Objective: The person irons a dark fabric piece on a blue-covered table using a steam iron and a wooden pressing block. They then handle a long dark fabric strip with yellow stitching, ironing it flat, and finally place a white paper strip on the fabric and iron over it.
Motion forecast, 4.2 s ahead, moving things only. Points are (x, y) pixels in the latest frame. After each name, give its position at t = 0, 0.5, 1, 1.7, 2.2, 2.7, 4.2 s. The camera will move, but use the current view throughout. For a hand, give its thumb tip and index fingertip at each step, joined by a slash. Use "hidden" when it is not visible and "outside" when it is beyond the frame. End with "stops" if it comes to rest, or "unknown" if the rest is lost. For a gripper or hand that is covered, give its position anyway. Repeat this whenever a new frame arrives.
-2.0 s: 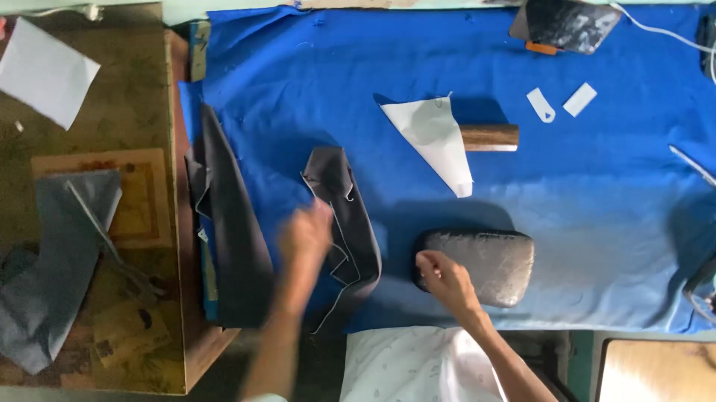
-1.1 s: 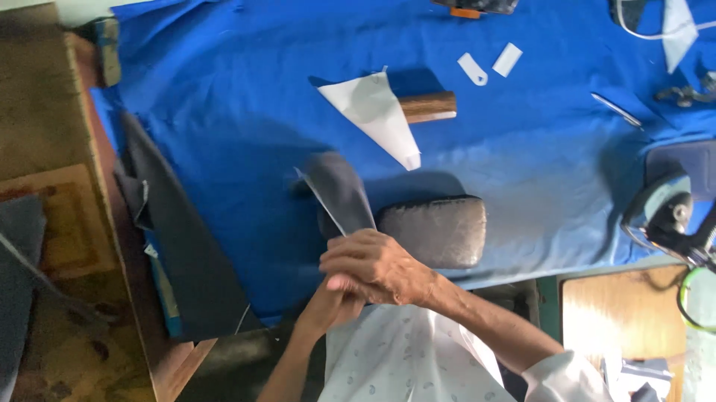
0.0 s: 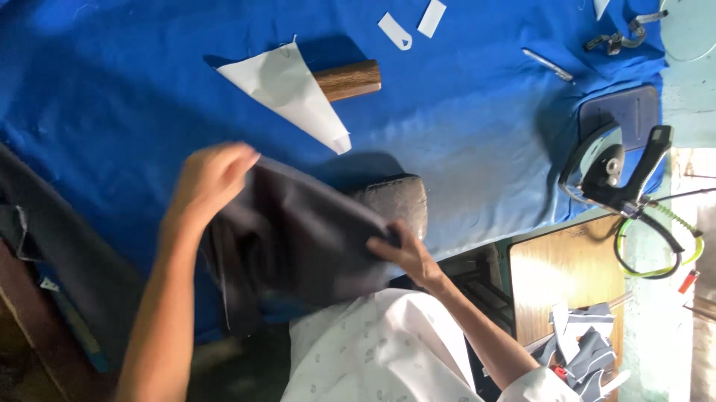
dark fabric piece with white edge stitching: (291, 240) (321, 192) (309, 205) (309, 208) (298, 206) (298, 213) (314, 196)
steam iron: (610, 170) (610, 170) (611, 169) (424, 203) (364, 191) (362, 194) (373, 196)
wooden pressing block: (345, 82) (345, 82) (345, 82) (345, 82) (345, 82) (345, 82) (358, 38)
left hand: (251, 159)/(250, 157) (327, 178)/(321, 160) (363, 264)/(341, 250) (363, 230)/(338, 221) (347, 234)/(320, 231) (345, 235)/(317, 231) (366, 59)/(367, 1)
right hand: (367, 243)/(379, 231) (476, 179)/(501, 157) (646, 132)/(638, 159) (413, 237)/(420, 211) (341, 218)/(361, 194) (321, 215)/(351, 201) (329, 202)/(352, 196)

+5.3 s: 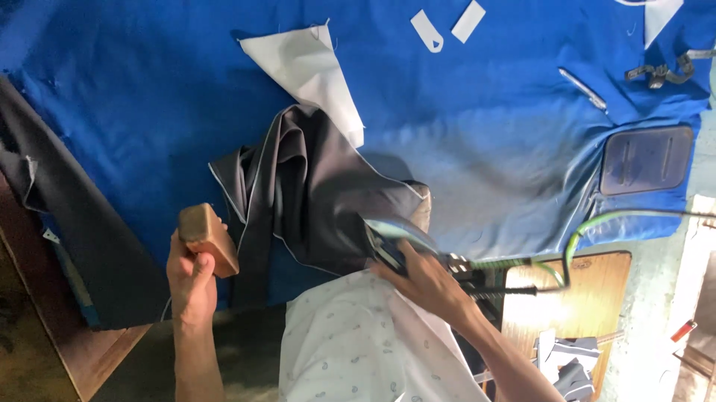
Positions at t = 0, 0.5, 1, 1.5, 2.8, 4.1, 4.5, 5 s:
dark fabric piece with white edge stitching: (311, 195) (311, 195) (311, 195) (311, 195) (301, 216) (308, 220) (297, 219) (310, 166)
steam iron: (403, 248) (365, 219) (427, 257) (506, 266) (409, 237) (516, 226) (528, 211) (528, 211)
wooden pressing block: (208, 240) (269, 204) (350, 211) (377, 230) (368, 87) stops
left hand: (205, 253)/(197, 217) (284, 218)/(259, 181) (355, 228)/(373, 199) (381, 252)/(405, 228) (305, 228)/(301, 209) (292, 173)/(264, 161) (253, 175)/(256, 167) (313, 198)/(308, 172)
right hand: (375, 273)/(398, 263) (316, 232)/(346, 227) (403, 293)/(419, 282) (499, 249)/(504, 274) (378, 281)/(404, 257) (529, 202)/(527, 222) (334, 213)/(341, 200) (384, 175)/(389, 150)

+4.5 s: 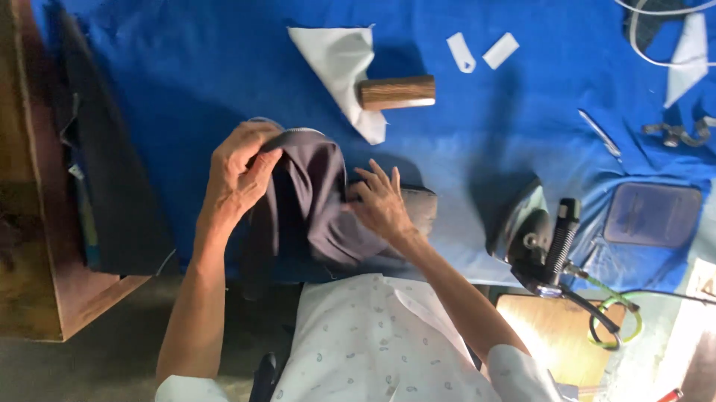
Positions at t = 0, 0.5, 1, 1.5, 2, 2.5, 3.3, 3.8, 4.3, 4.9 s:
dark fabric piece with white edge stitching: (311, 201) (333, 154) (346, 160) (339, 160) (328, 158) (333, 154) (339, 156) (342, 161) (314, 187) (329, 196)
steam iron: (535, 240) (535, 240) (537, 235) (479, 240) (385, 189) (368, 243) (408, 250) (553, 241) (574, 233) (574, 233)
left hand: (283, 145)/(287, 139) (331, 181)/(332, 156) (304, 206)/(298, 188) (313, 195)/(316, 209) (315, 189)/(310, 204) (312, 185)/(310, 206) (307, 188)/(306, 201) (309, 208)/(337, 190) (288, 205)/(303, 200) (353, 133)/(351, 114)
right hand: (346, 204)/(354, 194) (400, 177)/(409, 154) (536, 206)/(598, 197) (491, 234)/(497, 247) (364, 158)/(387, 188) (338, 252)/(369, 257) (372, 284)/(398, 274) (586, 215)/(566, 239) (354, 225)/(380, 167) (386, 250)/(381, 243)

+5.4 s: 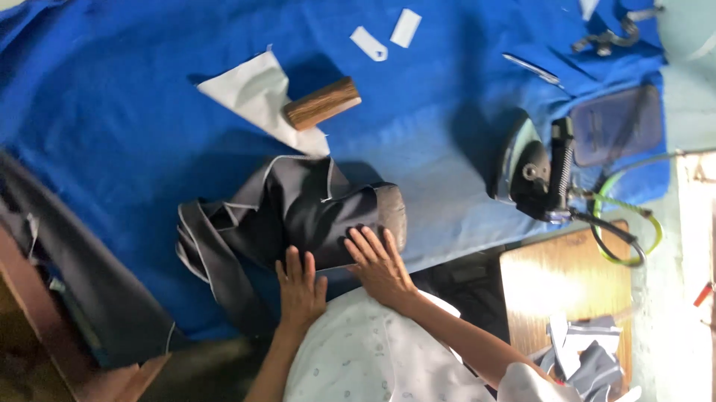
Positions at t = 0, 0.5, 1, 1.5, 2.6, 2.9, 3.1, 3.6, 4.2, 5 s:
steam iron: (531, 170) (525, 169) (535, 168) (394, 271) (345, 223) (370, 239) (356, 223) (331, 199) (325, 201) (357, 170)
wooden pressing block: (322, 104) (322, 104) (322, 104) (322, 104) (322, 104) (322, 101) (320, 97) (197, 160) (299, 273) (335, 235)
left hand: (323, 275)/(310, 250) (367, 255)/(365, 237) (368, 252)/(367, 229) (332, 207)/(327, 192) (356, 134)/(344, 84) (352, 113)/(334, 64) (346, 109)/(330, 68) (225, 168)/(168, 142) (330, 275)/(313, 250) (358, 243)/(359, 217)
right hand: (345, 266)/(343, 239) (535, 183)/(549, 163) (547, 127)/(544, 155) (376, 297)/(397, 274) (312, 255)/(346, 242) (340, 282)/(371, 261) (328, 261)/(361, 249) (298, 214)/(331, 202) (282, 205)/(320, 190) (318, 159)/(356, 159)

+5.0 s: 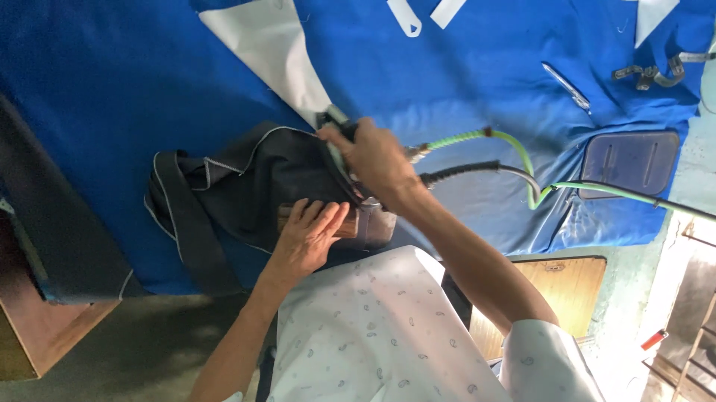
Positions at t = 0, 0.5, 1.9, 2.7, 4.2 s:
dark fabric piece with white edge stitching: (268, 192) (268, 192) (268, 192) (279, 203) (324, 195)
steam iron: (358, 156) (544, 202) (579, 218) stops
wooden pressing block: (319, 220) (336, 212) (314, 85) (324, 98) (324, 98)
left hand: (341, 232)/(348, 207) (347, 232)/(363, 201) (335, 111)/(344, 70) (306, 201)/(308, 205) (285, 45)/(261, 20)
right hand: (317, 136)/(359, 144) (565, 188)/(559, 194) (607, 219)/(622, 223) (322, 254)/(335, 257) (372, 280)/(368, 279)

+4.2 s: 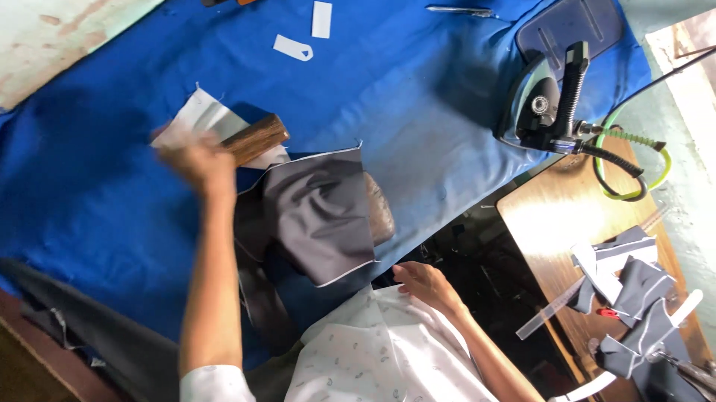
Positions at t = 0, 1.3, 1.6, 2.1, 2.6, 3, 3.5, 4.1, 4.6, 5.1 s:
steam iron: (545, 107) (545, 107) (545, 107) (548, 110) (492, 182) (389, 237) (368, 227) (366, 223) (354, 197) (359, 192)
white pressing cloth: (207, 126) (385, 256) (371, 217) (372, 218) (375, 213) (375, 207) (367, 195) (355, 188) stops
left hand: (217, 129)/(187, 123) (339, 265)/(346, 251) (344, 230)/(335, 217) (373, 238)/(368, 217) (340, 210)/(343, 194) (360, 189)/(353, 177) (363, 181)/(353, 177) (336, 151)/(327, 146) (299, 137)/(261, 110) (292, 143)/(261, 107)
right hand: (392, 268)/(395, 270) (413, 242)/(415, 235) (432, 192)/(444, 167) (569, 76)/(586, 115) (479, 168)/(488, 177) (364, 268)/(391, 252) (339, 252)/(365, 242) (331, 255)/(363, 239) (319, 196)/(350, 199) (327, 174)/(360, 193)

